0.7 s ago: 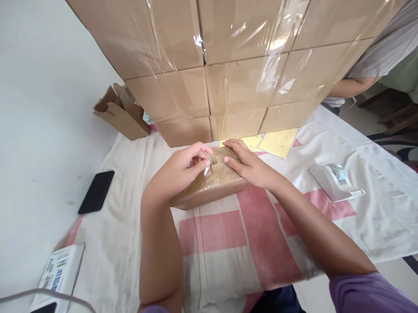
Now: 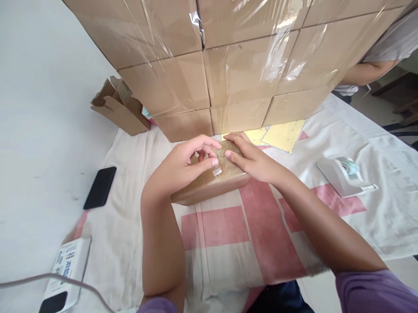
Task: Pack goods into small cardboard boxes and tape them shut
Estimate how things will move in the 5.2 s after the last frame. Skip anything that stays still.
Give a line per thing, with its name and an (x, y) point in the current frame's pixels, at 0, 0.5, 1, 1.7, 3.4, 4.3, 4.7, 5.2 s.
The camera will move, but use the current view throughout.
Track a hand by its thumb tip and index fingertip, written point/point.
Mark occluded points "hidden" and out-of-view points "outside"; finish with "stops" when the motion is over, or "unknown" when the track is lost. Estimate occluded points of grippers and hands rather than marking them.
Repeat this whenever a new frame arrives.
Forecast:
small taped cardboard box: (210, 177) (211, 176) (211, 176) outside hidden (352, 101) stops
small cardboard box with torn flaps: (121, 108) (121, 108) (121, 108) hidden (117, 102) (96, 162) (102, 174) (96, 177)
pink and teal wet wipes pack: (148, 115) (148, 115) (148, 115) (148, 115) hidden (159, 165) (230, 200) (216, 259)
strip of clear tape: (216, 167) (219, 162) (219, 158) hidden hidden hidden hidden hidden
left hand: (216, 159)/(221, 152) (219, 155)/(223, 147) (215, 152)/(217, 147) (206, 172)/(216, 141) (146, 122)/(115, 117) (143, 177)/(92, 177) (151, 188)/(103, 185) (149, 189)/(99, 186)
right hand: (225, 151)/(221, 140) (227, 149)/(220, 140) (226, 157)/(220, 138) outside unknown

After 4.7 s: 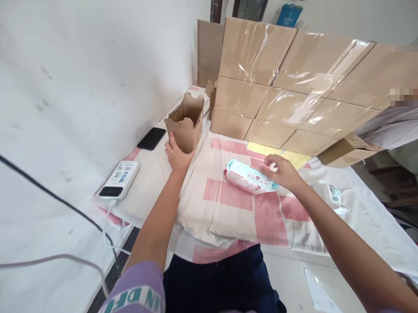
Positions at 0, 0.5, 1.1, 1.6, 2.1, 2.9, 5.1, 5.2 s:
small cardboard box with torn flaps: (186, 124) (189, 122) (175, 114) (237, 141) (257, 179) (262, 182) (244, 165) (261, 167)
pink and teal wet wipes pack: (251, 177) (230, 205) (236, 208) (302, 230) (378, 131) (273, 152) hidden hidden
left hand: (192, 153)/(170, 134) (191, 153)/(168, 134) (182, 148)/(151, 130) (214, 172)/(203, 139) (226, 196)/(230, 160) (226, 198)/(232, 163) (234, 198)/(243, 163) (242, 197)/(249, 163)
right hand: (259, 169)/(264, 168) (231, 201)/(229, 188) (246, 212)/(234, 190) (319, 226)/(306, 201) (408, 156)/(404, 98) (286, 172)/(293, 144) unknown

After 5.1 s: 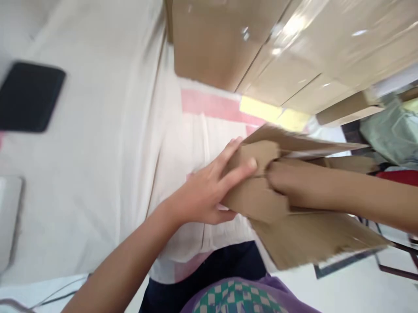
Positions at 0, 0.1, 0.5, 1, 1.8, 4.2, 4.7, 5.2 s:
small cardboard box with torn flaps: (294, 200) (302, 192) (277, 190) (249, 172) (244, 166) (249, 152) (258, 149) (267, 146)
left hand: (238, 209)/(263, 161) (253, 211)/(285, 169) (254, 211)/(283, 190) (249, 181)/(247, 143) (272, 174)/(269, 140) unknown

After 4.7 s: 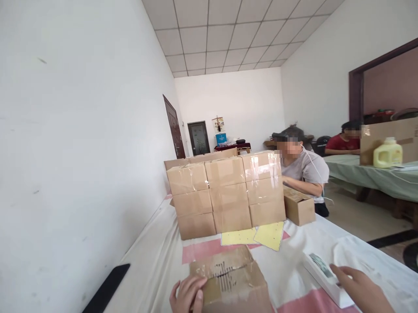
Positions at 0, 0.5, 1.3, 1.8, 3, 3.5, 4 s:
right hand: (330, 264)/(333, 276) (329, 262)/(335, 276) (334, 264)/(335, 283) (328, 264)/(330, 282) (327, 266)/(334, 285) (326, 262)/(334, 284) (327, 260)/(340, 286)

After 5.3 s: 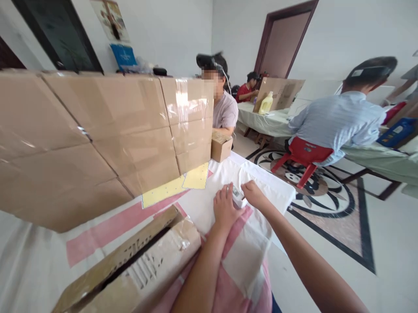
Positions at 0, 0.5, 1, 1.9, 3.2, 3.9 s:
small cardboard box with torn flaps: (134, 270) (134, 270) (134, 270) (134, 270) (148, 268) (146, 262)
strip of clear tape: hidden hidden hidden (249, 209) outside (105, 287)
left hand: (241, 207)/(231, 184) (242, 208)/(230, 184) (241, 206)/(231, 185) (241, 207)/(230, 184) outside (99, 297)/(91, 312)
right hand: (240, 188)/(243, 197) (246, 195)/(248, 203) (245, 203)/(245, 208) (248, 207)/(253, 212) (143, 243)/(139, 236) (140, 257)/(129, 246)

